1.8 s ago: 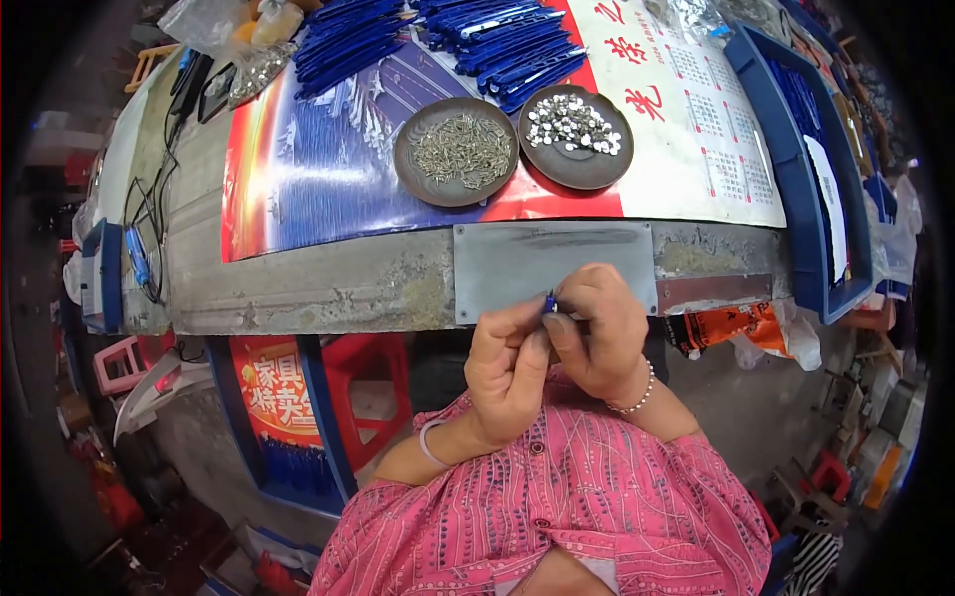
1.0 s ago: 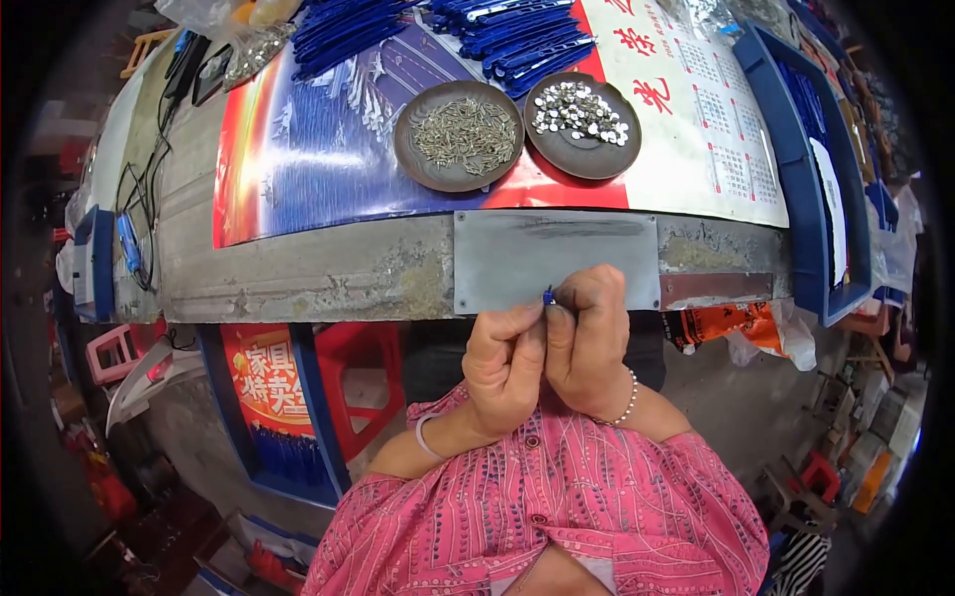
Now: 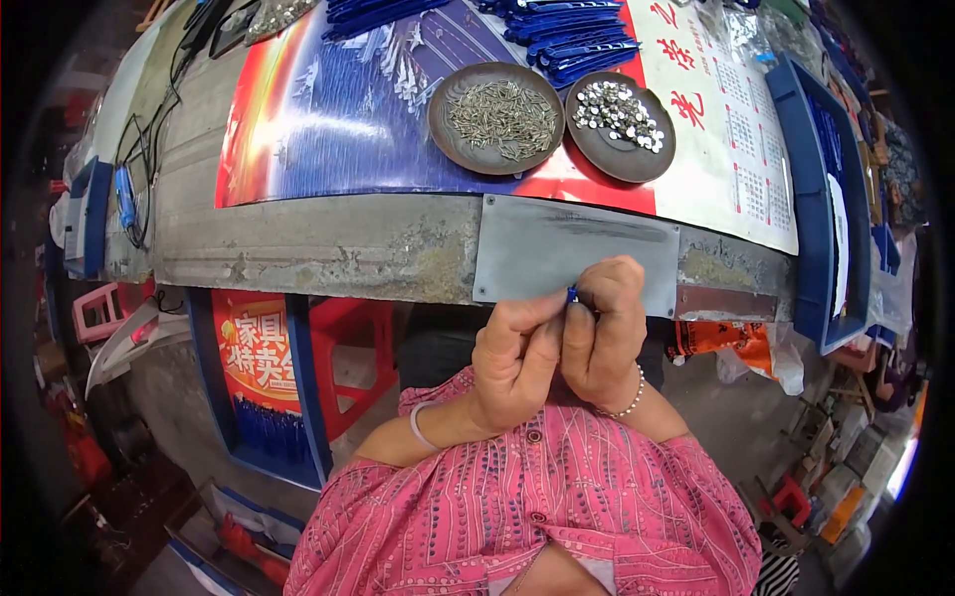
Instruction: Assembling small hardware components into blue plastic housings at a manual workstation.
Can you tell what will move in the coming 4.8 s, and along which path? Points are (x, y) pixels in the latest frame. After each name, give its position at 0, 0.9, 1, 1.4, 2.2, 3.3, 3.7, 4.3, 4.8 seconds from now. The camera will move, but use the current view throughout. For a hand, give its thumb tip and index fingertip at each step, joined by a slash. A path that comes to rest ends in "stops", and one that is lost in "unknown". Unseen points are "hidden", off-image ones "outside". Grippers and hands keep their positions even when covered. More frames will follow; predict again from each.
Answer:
blue plastic housing: (571, 295) (251, 425) (261, 429) hidden hidden hidden hidden hidden hidden
blue plastic housing: hidden hidden hidden hidden hidden (394, 18) (405, 28) (410, 36) (399, 37)
left hand: (548, 325)/(554, 294) (256, 419)/(251, 415) (267, 425)/(263, 423) (265, 431)/(259, 425) (342, 113)/(350, 95) (399, 28)/(399, 15) (398, 33)/(395, 23) (399, 36)/(397, 25) (392, 21)/(384, 14)
right hand: (566, 299)/(579, 293) (473, 329)/(478, 307) (448, 347)/(466, 321) (463, 346)/(484, 327) (662, 282)/(651, 281) unknown

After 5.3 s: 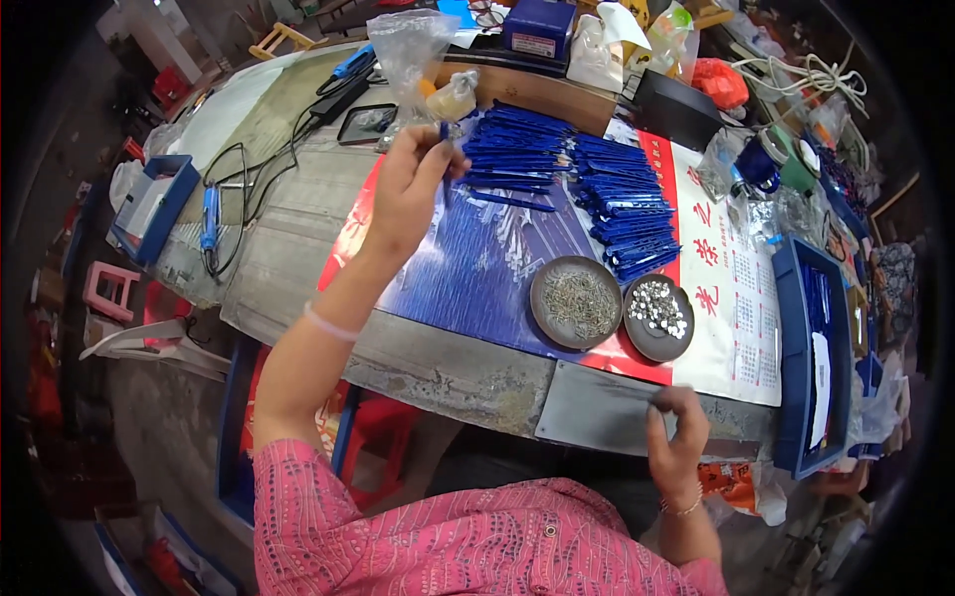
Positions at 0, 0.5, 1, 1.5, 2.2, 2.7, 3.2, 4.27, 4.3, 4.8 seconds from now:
blue plastic housing: (446, 161) (467, 383) (470, 388) (549, 419) (562, 427) (574, 435) (544, 403) (553, 412) (555, 416) (599, 459)
left hand: (445, 151)/(450, 147) (458, 394)/(462, 382) (460, 401)/(461, 386) (534, 424)/(538, 413) (549, 433)/(553, 422) (558, 440)/(566, 427) (534, 415)/(541, 397) (545, 423)/(549, 408) (547, 427)/(551, 412) (581, 459)/(592, 448)
right hand: (654, 406)/(657, 400) (509, 233)/(521, 225) (498, 271)/(507, 261) (587, 409)/(586, 401) (586, 424)/(592, 417) (597, 427)/(600, 421) (592, 308)/(597, 300) (612, 309)/(625, 307) (617, 323)/(630, 320) (621, 451)/(626, 436)

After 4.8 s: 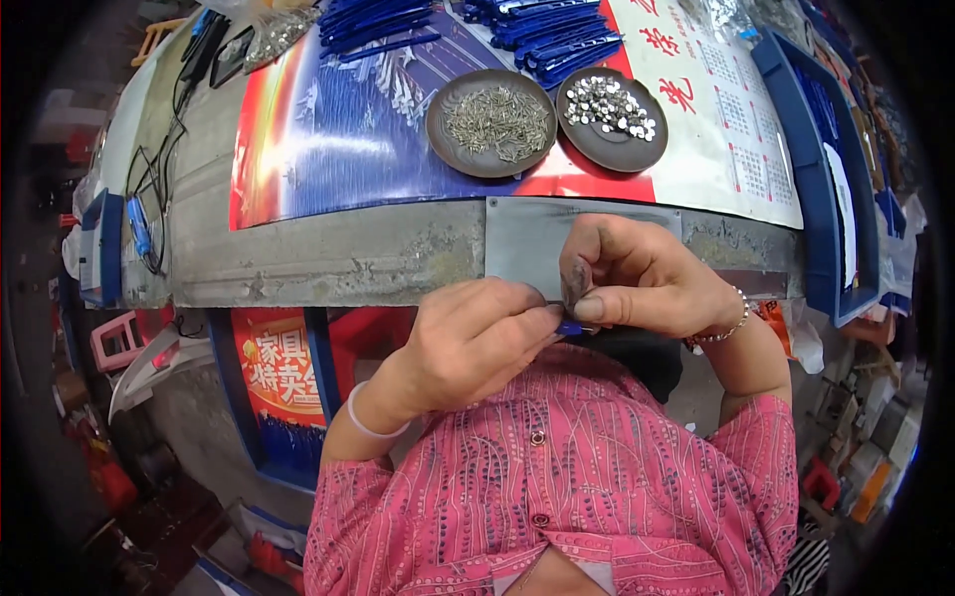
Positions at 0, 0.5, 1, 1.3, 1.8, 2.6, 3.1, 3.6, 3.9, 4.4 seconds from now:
blue plastic housing: (564, 328) (562, 343) (565, 367) (551, 332) (528, 276) (528, 266) (558, 256) (575, 266) (577, 272) (607, 274)
left hand: (543, 330)/(546, 315) (536, 352)/(542, 335) (541, 364)/(539, 349) (533, 349)/(535, 330) (508, 288)/(523, 267) (523, 283)/(524, 261) (550, 286)/(552, 253) (561, 297)/(562, 262) (567, 298)/(559, 263) (587, 302)/(601, 271)
right hand: (580, 318)/(589, 292) (574, 333)/(571, 293) (571, 361)/(560, 339) (570, 358)/(556, 337) (653, 199)/(651, 171) (626, 209)/(628, 186) (565, 277)/(581, 264) (571, 289)/(591, 279) (577, 301)/(597, 294) (591, 297)/(618, 287)

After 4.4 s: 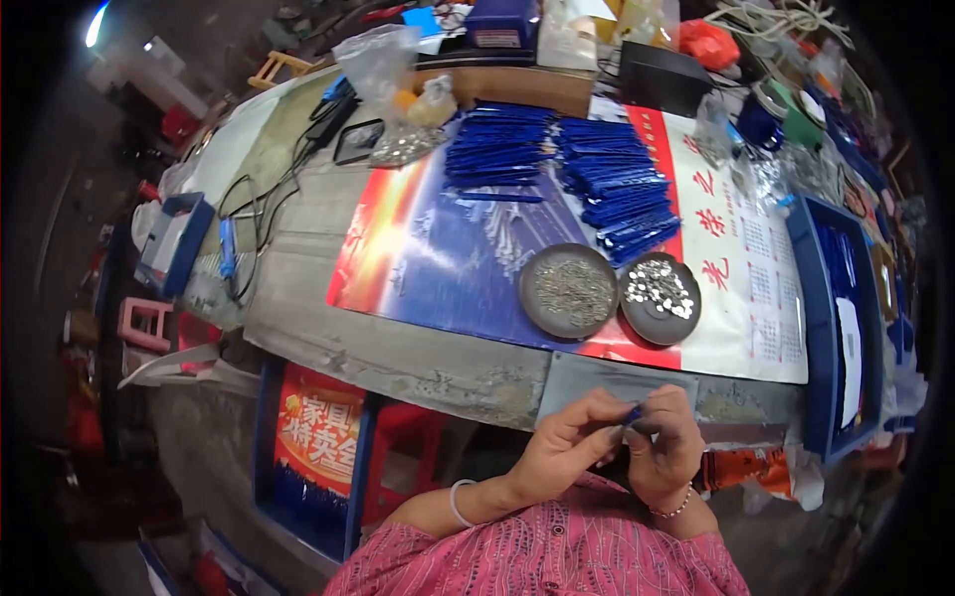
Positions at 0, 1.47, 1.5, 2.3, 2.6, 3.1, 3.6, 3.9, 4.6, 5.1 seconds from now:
blue plastic housing: (631, 416) (623, 418) (624, 417) (610, 432) (607, 433) (621, 424) (610, 413) (591, 420) (629, 420) (625, 367)
left hand: (612, 435)/(627, 413) (607, 432)/(620, 404) (607, 432)/(620, 405) (601, 449)/(602, 431) (596, 449)/(604, 431) (602, 439)/(618, 420) (595, 440)/(593, 429) (581, 434)/(574, 428) (614, 429)/(622, 414) (652, 384)/(662, 376)
right hand: (616, 431)/(637, 425) (623, 431)/(637, 423) (623, 430)/(637, 423) (615, 437)/(626, 424) (608, 445)/(623, 428) (601, 439)/(619, 435) (640, 395)/(694, 368) (607, 433)/(633, 411) (713, 411)/(694, 425) (719, 407)/(715, 412)

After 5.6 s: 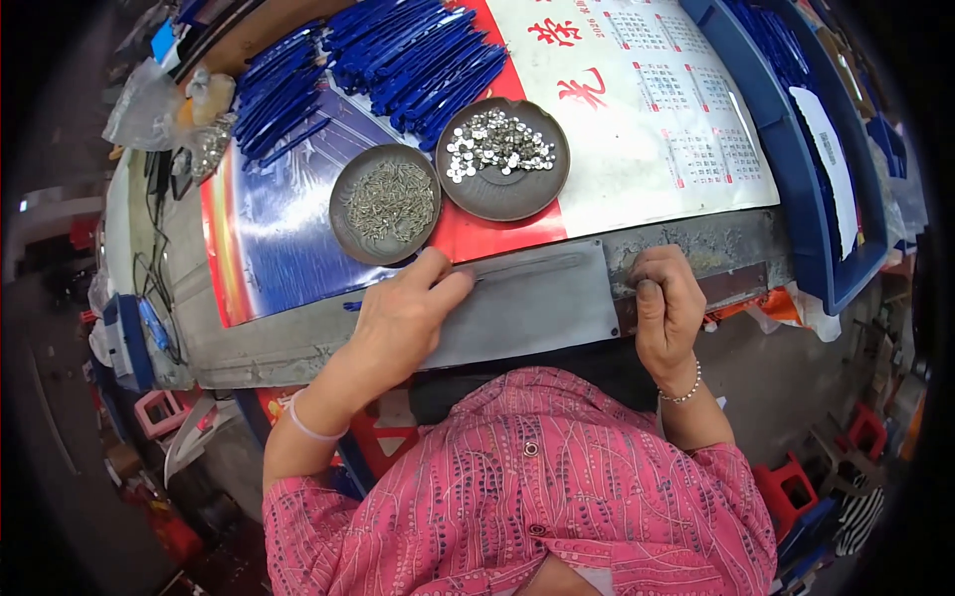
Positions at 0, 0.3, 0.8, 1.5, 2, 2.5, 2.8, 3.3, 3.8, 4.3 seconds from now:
blue plastic housing: (406, 294) (494, 262) (499, 297) (489, 349) (486, 355) (494, 349) (497, 356) (497, 351) (496, 346) (496, 355)
left hand: (440, 305)/(463, 283) (535, 274)/(550, 261) (492, 316)/(499, 276) (481, 367)/(489, 335) (482, 389)/(476, 373) (490, 374)/(478, 366) (492, 378)/(480, 350) stops
right hand: (637, 279)/(642, 282) (630, 281)/(637, 281) (563, 329)/(568, 319) (507, 349)/(517, 339) (477, 369)/(502, 359) (486, 359)/(500, 351) (495, 362)/(504, 352) (498, 358)/(506, 350) (494, 355)/(503, 341) (498, 359)/(507, 351)

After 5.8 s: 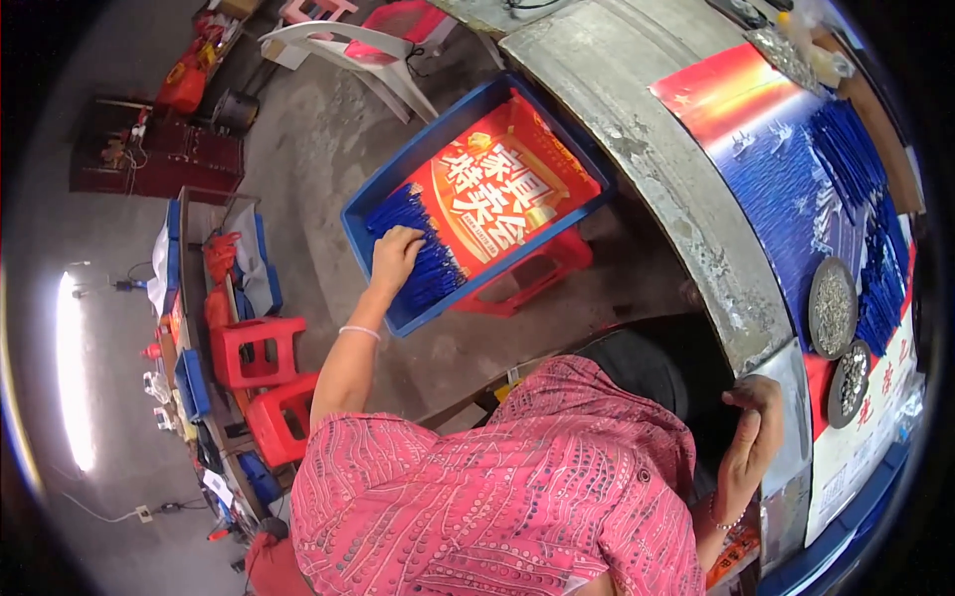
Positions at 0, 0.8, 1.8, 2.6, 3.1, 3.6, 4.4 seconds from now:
blue plastic housing: (833, 182) (836, 193) (741, 347) (736, 343) (738, 345) (749, 414) (762, 469)
left hand: (420, 241)/(419, 235) (843, 209)/(850, 203) (731, 355)/(750, 342) (740, 356)/(750, 359) (744, 358)/(749, 364) (750, 412)/(766, 411) (752, 457)/(773, 455)
right hand: (760, 407)/(744, 393) (728, 458)/(741, 454) (834, 318)/(837, 313) (840, 280)/(845, 276) (842, 308)/(843, 296) (813, 444)/(819, 427) (784, 475)/(795, 461)

